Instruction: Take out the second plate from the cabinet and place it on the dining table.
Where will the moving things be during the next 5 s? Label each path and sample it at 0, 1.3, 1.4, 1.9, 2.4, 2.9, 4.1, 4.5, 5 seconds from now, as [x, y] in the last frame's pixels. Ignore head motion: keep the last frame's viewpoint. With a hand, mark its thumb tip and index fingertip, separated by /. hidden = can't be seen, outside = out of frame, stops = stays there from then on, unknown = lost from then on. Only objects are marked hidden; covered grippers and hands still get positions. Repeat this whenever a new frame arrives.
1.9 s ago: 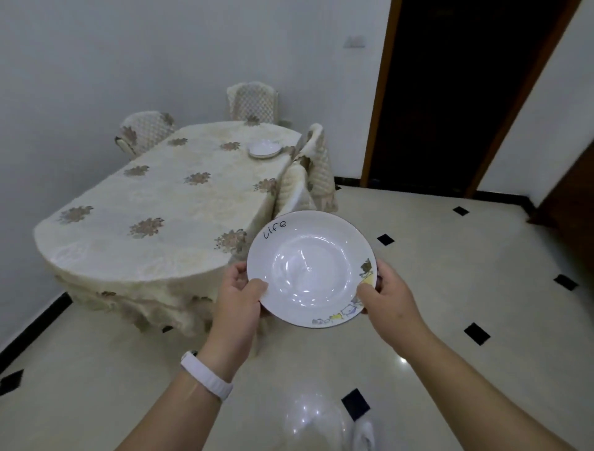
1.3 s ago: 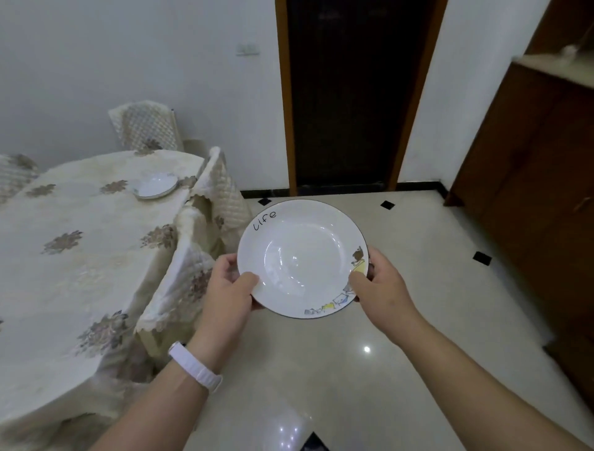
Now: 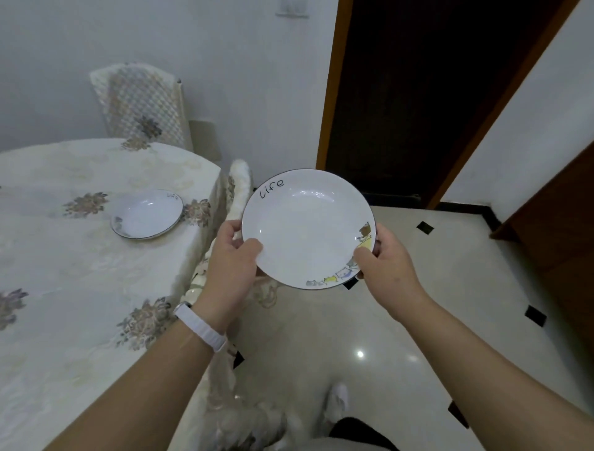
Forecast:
white cartoon plate with 'Life' lettering: [308, 229] [339, 117] [336, 115] [290, 83] [249, 76] [227, 70] [160, 82] [121, 79] [90, 108]
left hand: [257, 245]/[256, 229] [316, 119]/[314, 112] [312, 118]/[310, 111] [267, 90]/[266, 80] [230, 81]/[226, 75] [215, 73]/[209, 66] [154, 84]/[146, 80] [119, 84]/[108, 80] [99, 107]/[87, 108]
right hand: [358, 252]/[348, 229] [368, 124]/[365, 107] [364, 120]/[360, 104] [315, 87]/[308, 74] [273, 75]/[265, 68] [249, 64]/[242, 61] [179, 68]/[169, 68] [140, 63]/[131, 62] [105, 88]/[95, 87]

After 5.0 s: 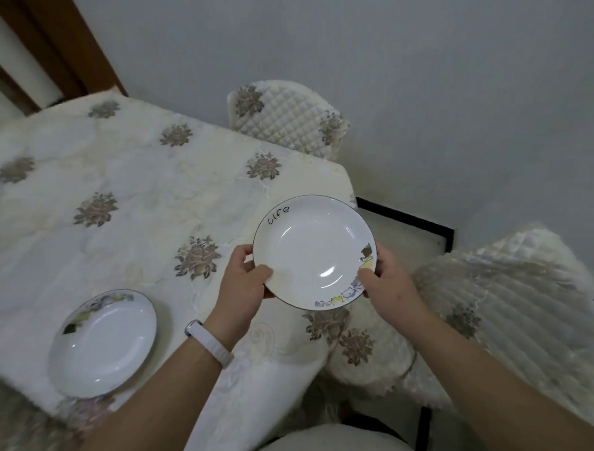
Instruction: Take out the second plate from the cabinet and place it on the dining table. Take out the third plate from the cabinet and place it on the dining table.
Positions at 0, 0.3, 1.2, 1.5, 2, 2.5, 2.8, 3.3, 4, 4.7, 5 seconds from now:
white cartoon plate with 'Life' lettering: [315, 252] [302, 239] [289, 268] [290, 267] [290, 260] [290, 260] [290, 260] hidden hidden hidden hidden
left hand: [268, 271]/[266, 253] [267, 261]/[261, 243] [267, 291]/[260, 276] [257, 287]/[252, 280] [197, 325]/[179, 312] outside outside unknown
right hand: [362, 273]/[350, 257] [345, 246]/[337, 230] [322, 263]/[316, 250] [326, 257]/[322, 250] [258, 266]/[247, 252] [152, 409]/[135, 389] outside outside outside outside outside

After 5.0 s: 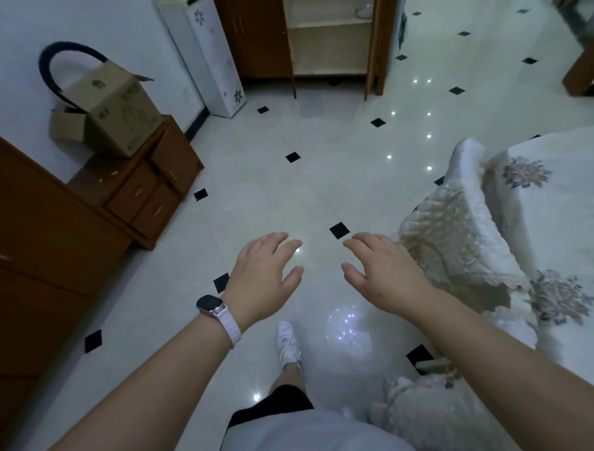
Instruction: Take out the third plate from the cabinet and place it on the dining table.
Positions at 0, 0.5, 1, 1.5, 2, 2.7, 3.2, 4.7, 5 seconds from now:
left hand: [296, 267]/[294, 244] [253, 178]/[256, 163] [248, 136]/[251, 124] [286, 92]/[287, 84] [314, 49]/[313, 45] [298, 18]/[299, 16] outside outside outside
right hand: [346, 265]/[349, 245] [284, 179]/[291, 168] [278, 137]/[286, 128] [309, 89]/[314, 84] [339, 46]/[344, 44] [314, 8]/[319, 9] outside outside outside

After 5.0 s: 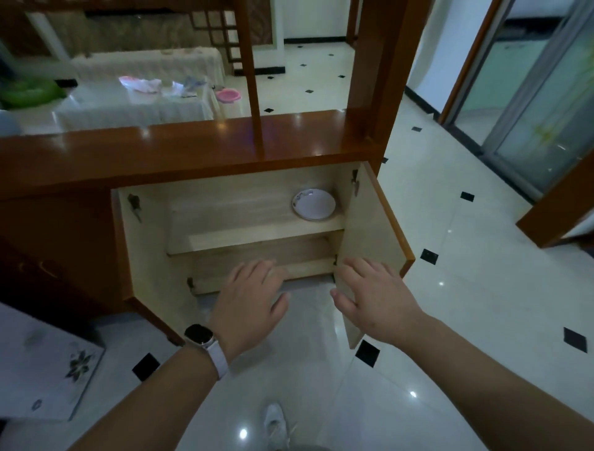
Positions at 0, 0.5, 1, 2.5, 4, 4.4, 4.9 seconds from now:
white cartoon plate with 'Life' lettering: [314, 204] [314, 204] [314, 204] [312, 204] [307, 200] [417, 244] outside
left hand: [283, 294]/[279, 278] [256, 225]/[256, 219] [280, 215]/[281, 208] [294, 205]/[295, 205] [274, 212]/[278, 188] [368, 244]/[383, 216] [560, 423]/outside
right hand: [335, 290]/[339, 278] [297, 221]/[303, 212] [308, 212]/[314, 216] [324, 218]/[327, 216] [337, 227]/[345, 208] [451, 295]/[469, 268] outside

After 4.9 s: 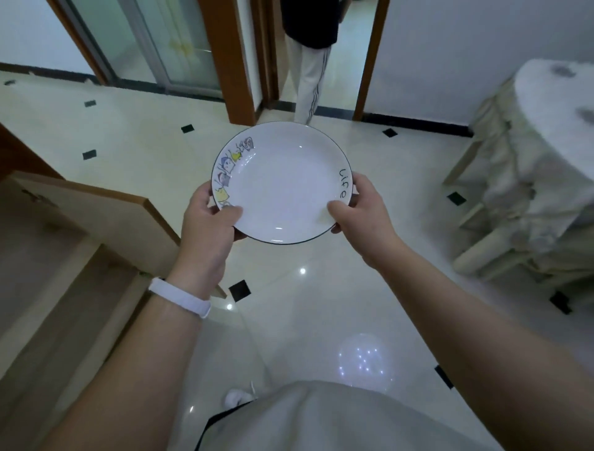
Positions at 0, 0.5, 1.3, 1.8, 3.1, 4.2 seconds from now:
white cartoon plate with 'Life' lettering: [282, 182] [422, 174] [497, 93] [561, 75] outside outside
left hand: [239, 212]/[233, 181] [371, 193]/[377, 161] [445, 106]/[455, 82] [503, 97]/[520, 76] outside outside
right hand: [333, 206]/[331, 179] [475, 211]/[482, 180] [530, 125]/[543, 105] [582, 122]/outside outside outside

